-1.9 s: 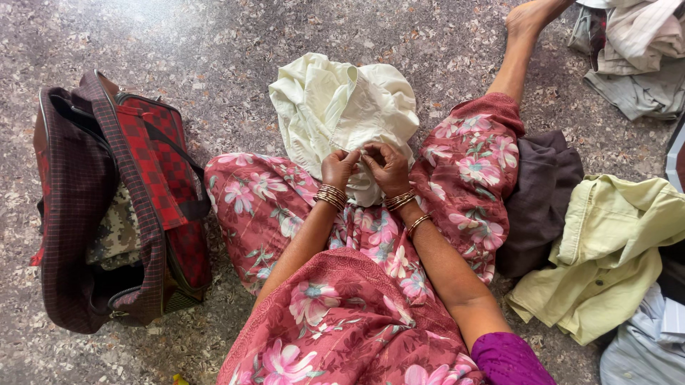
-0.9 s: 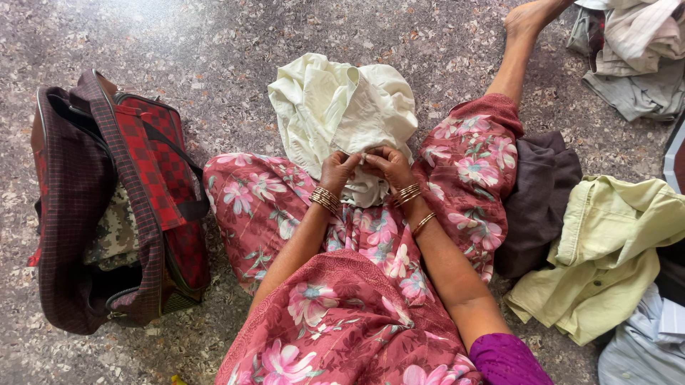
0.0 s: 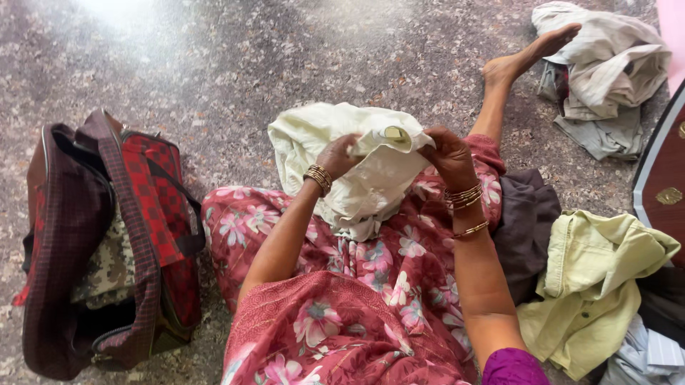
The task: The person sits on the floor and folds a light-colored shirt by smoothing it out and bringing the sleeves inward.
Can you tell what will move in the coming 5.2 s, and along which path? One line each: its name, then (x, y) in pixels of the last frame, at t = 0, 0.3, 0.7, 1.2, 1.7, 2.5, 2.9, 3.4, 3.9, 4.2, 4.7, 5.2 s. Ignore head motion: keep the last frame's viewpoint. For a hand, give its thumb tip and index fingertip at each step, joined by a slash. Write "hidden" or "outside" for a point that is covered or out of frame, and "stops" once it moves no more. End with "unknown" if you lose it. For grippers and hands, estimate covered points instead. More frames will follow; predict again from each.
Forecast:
pale cream long-sleeved shirt: (351, 166) (356, 150) (350, 181) (296, 105) outside (358, 90) (357, 73) (330, 81) (320, 117) (300, 122) (329, 62) (316, 95)
left hand: (358, 161)/(351, 127) (316, 91)/(315, 79) (346, 145)/(348, 126) outside outside (287, 189)/(281, 161) (256, 141)/(258, 137) (171, 32)/(164, 31) outside outside outside outside
right hand: (421, 149)/(423, 136) (445, 122)/(450, 118) (378, 169)/(387, 144) (378, 128)/(385, 127) outside (448, 115)/(450, 114) (409, 109)/(410, 97) (507, 74)/(503, 67) (465, 104)/(468, 99) (359, 198)/(358, 176) (548, 50)/(550, 50) (496, 114)/(500, 116)

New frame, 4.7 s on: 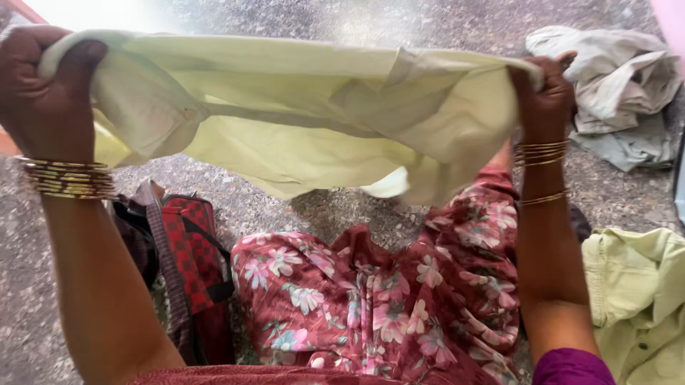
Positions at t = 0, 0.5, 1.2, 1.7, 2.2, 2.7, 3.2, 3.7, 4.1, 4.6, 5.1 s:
pale cream long-sleeved shirt: (316, 112) (307, 144) (263, 182) (297, 164) (343, 222) (343, 220) (333, 164) (358, 37) (378, 133) (357, 119) (361, 116)
left hand: (93, 69)/(79, 60) (99, 85)/(91, 82) (80, 156)/(82, 157) (54, 201)/(62, 206) (142, 253)/(139, 253) (158, 248)/(151, 244) (142, 179)/(137, 178) (114, 64)/(111, 52) (230, 217)/(227, 203) (326, 169)/(315, 160) (337, 213)/(340, 206)
right hand: (517, 68)/(520, 68) (477, 136)/(481, 137) (368, 218)/(378, 212) (476, 101)/(463, 103) (520, 264)/(516, 269) (468, 228)/(484, 227) (473, 121)/(477, 112) unknown

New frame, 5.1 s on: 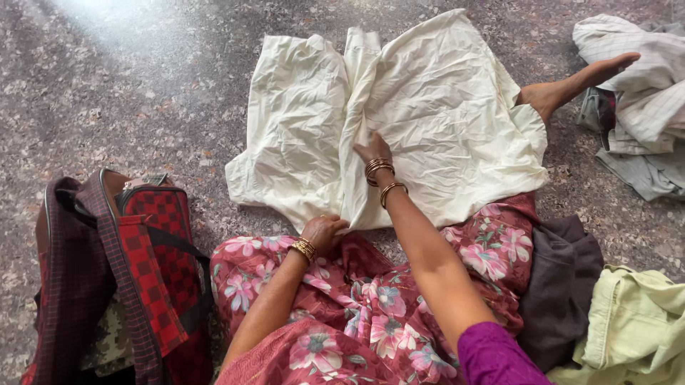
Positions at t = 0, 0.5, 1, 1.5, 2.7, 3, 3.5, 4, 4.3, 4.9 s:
pale cream long-sleeved shirt: (385, 128) (370, 147) (372, 165) (364, 172) (361, 167) (346, 151) (339, 142) (343, 141) (345, 154) (333, 158)
left hand: (341, 231)/(344, 224) (311, 239)/(314, 235) (330, 225)/(321, 195) (292, 204)/(283, 184) (301, 188)/(288, 169) (290, 171)/(271, 154) (260, 132)/(254, 128) (250, 89)/(245, 92) (266, 169)/(269, 160) (270, 165)/(263, 168)
right hand: (351, 141)/(370, 128) (479, 197)/(446, 177) (408, 380)/(392, 369) (428, 228)/(440, 204) (378, 179)/(400, 157) (377, 178)/(396, 155) (379, 160)/(398, 140) (379, 159)/(398, 139) (385, 159)/(403, 138) (274, 105)/(283, 91)

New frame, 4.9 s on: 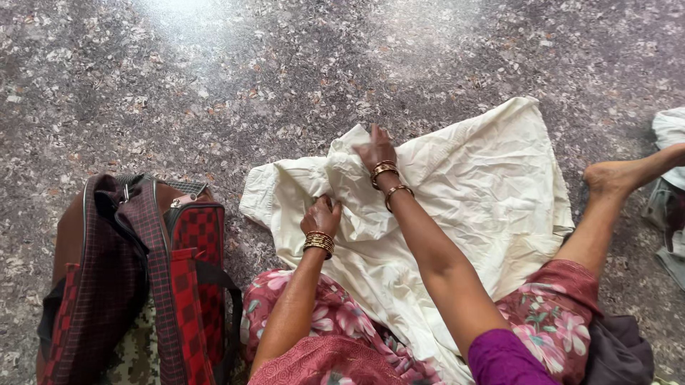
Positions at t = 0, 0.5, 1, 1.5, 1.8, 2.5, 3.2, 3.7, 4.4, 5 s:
pale cream long-sleeved shirt: (412, 219) (404, 215) (408, 214) (398, 186) (398, 166) (420, 210) (426, 230) (429, 217) (431, 229) (414, 241)
left hand: (340, 203)/(330, 202) (301, 177)/(278, 171) (298, 165)/(261, 154) (304, 135)/(288, 119) (300, 119)/(285, 103) (389, 295)/(396, 290) (370, 339)/(367, 326) (355, 350)/(358, 334) (341, 311)/(350, 289) (298, 234)/(298, 239)
right hand: (359, 142)/(371, 130) (651, 163)/(627, 145) (534, 243)/(535, 229) (448, 166)/(464, 146) (452, 142)/(464, 126) (581, 209)/(595, 189) (490, 293)/(485, 288) (480, 228)/(475, 224) (432, 326)/(428, 317) outside/(520, 378)

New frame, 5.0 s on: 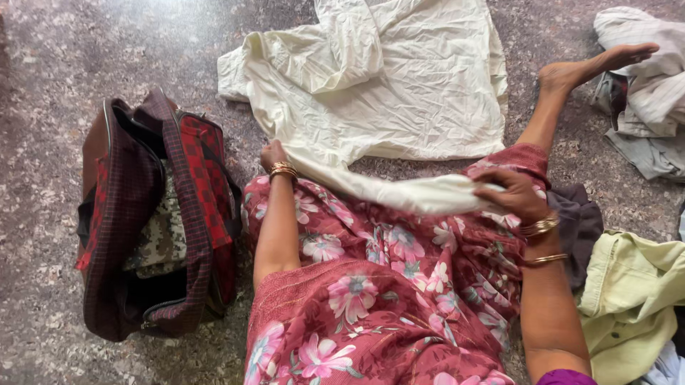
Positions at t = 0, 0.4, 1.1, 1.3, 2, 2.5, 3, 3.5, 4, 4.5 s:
pale cream long-sleeved shirt: (369, 91) (364, 85) (363, 95) (361, 94) (355, 88) (355, 88) (355, 89) (373, 91) (363, 93) (363, 83)
left hand: (278, 139)/(279, 146) (293, 135)/(268, 134) (264, 133)/(254, 132) (264, 133)/(254, 132) (255, 139)/(241, 137) (270, 150)/(287, 137) (309, 216)/(303, 198) (296, 201)/(301, 192) (288, 200)/(291, 193) (253, 151)/(255, 150)
right hand: (475, 192)/(473, 182) (509, 204)/(505, 190) (524, 152)/(532, 147) (444, 184)/(450, 179) (425, 260)/(430, 251) (401, 328)/(378, 291) (459, 272)/(440, 247) (509, 237)/(500, 220) (501, 272)/(485, 268) (542, 231)/(536, 214)

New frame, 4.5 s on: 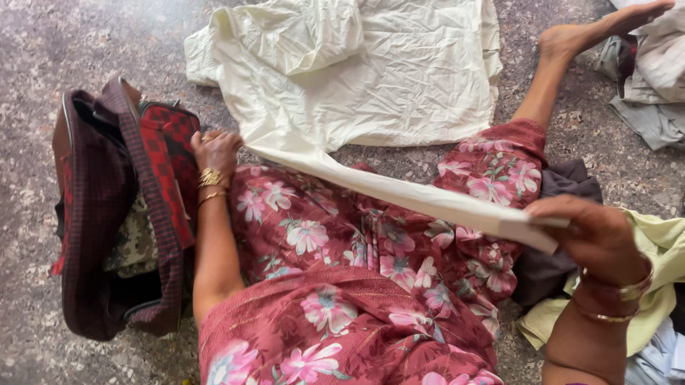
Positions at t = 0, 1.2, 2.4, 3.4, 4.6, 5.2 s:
pale cream long-sleeved shirt: (348, 75) (348, 75) (352, 88) (339, 72) (330, 75) (334, 87)
left hand: (238, 145)/(239, 144) (272, 118)/(265, 103) (321, 48)/(301, 40) (277, 100)/(282, 102) (240, 26)/(271, 11) (220, 46)/(230, 38)
right hand: (532, 242)/(526, 225) (457, 91)/(459, 86) (380, 124)/(391, 98) (449, 37)/(440, 41) (514, 63)/(508, 56) (441, 105)/(464, 74)

